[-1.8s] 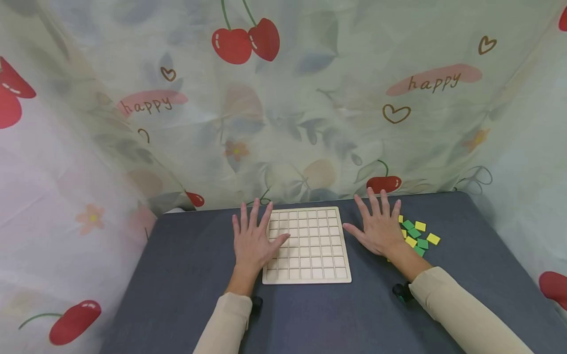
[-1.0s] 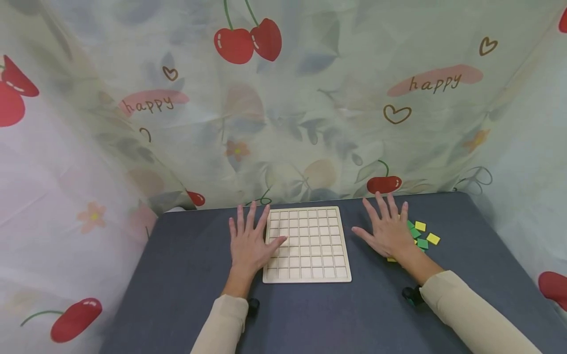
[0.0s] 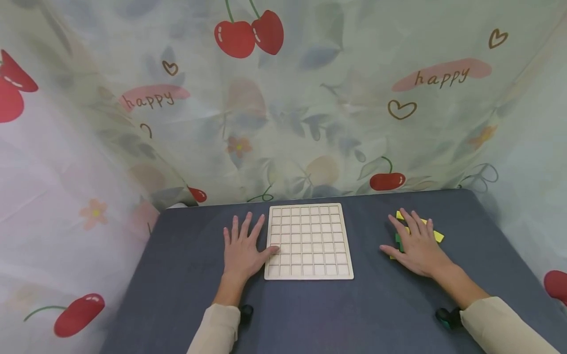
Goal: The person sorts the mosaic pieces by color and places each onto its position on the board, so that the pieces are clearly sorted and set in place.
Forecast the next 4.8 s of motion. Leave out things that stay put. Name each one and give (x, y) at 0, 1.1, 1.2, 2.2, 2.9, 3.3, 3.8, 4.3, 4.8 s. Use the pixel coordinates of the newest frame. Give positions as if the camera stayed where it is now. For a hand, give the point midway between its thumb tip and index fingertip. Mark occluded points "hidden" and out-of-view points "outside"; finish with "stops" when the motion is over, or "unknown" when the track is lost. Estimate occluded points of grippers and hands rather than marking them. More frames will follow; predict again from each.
yellow square mosaic tile: (392, 257) (392, 257) (393, 254) (369, 243) (335, 243) (320, 243) (301, 243) (285, 246) (275, 247)
left hand: (271, 229) (270, 242) stops
right hand: (381, 230) (389, 252) (389, 252) (366, 243) (333, 239) (320, 239) (301, 239) (285, 241) (276, 242)

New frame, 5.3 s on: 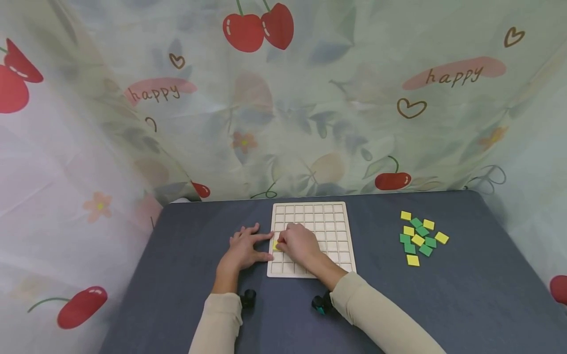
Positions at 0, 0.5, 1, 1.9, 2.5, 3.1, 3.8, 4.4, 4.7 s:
right hand: (278, 242) (278, 238) (285, 237) (322, 228) (352, 222) (381, 215) (397, 213) (400, 216) (401, 217)

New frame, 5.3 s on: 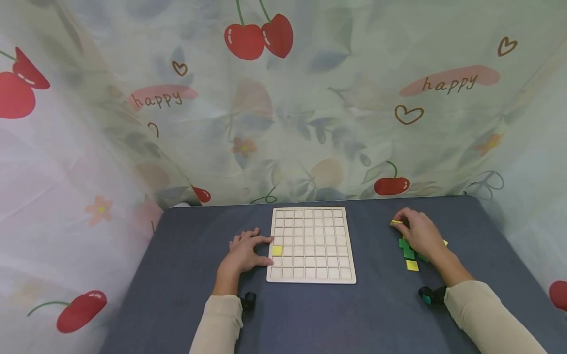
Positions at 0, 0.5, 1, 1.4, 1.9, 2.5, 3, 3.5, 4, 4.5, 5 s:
yellow square mosaic tile: (396, 223) (380, 226) (360, 232) (343, 232) (323, 239) (302, 248) (289, 250) stops
right hand: (390, 222) (375, 223) (356, 229) (339, 229) (320, 235) (299, 244) (288, 246) (287, 245) (287, 245) (284, 239) (296, 239)

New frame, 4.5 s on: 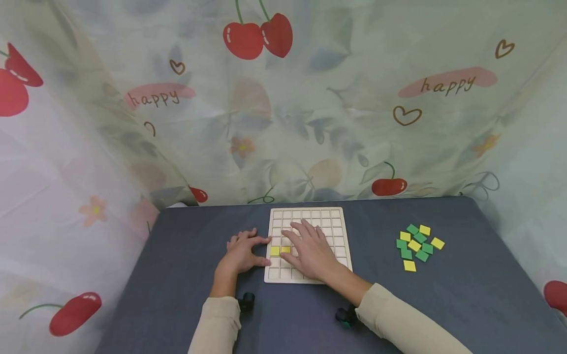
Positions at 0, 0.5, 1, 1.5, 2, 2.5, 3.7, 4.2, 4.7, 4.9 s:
yellow square mosaic tile: (405, 236) (405, 236) (405, 236) (405, 236) (405, 236) hidden (404, 236) (387, 232) (364, 234) (353, 238)
right hand: (282, 240) (294, 240) (309, 238) unknown

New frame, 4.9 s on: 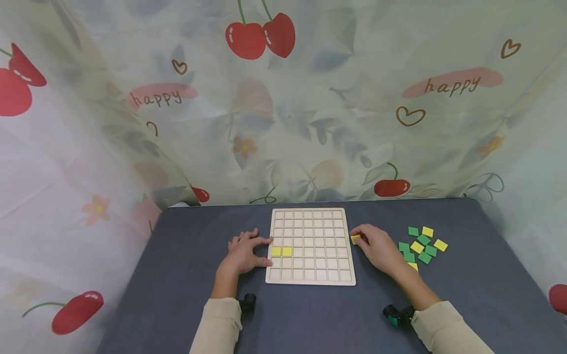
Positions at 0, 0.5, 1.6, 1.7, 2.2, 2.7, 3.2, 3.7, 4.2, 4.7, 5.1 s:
yellow square mosaic tile: (355, 239) (332, 242) (297, 251) stops
right hand: (351, 235) (329, 239) (295, 246) (295, 247) (296, 246) (310, 252) (335, 247) (372, 237) (403, 235) (410, 243) (405, 244)

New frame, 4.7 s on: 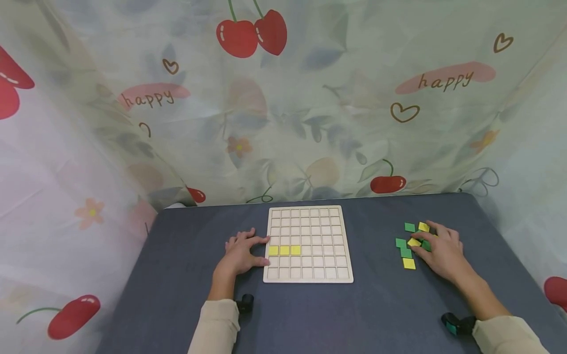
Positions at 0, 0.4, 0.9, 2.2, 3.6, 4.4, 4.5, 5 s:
yellow square mosaic tile: (414, 242) (409, 241) (388, 235) (310, 247) (306, 249) stops
right hand: (407, 240) (402, 240) (379, 233) (308, 244) (303, 245) (314, 239) (318, 240) (344, 241)

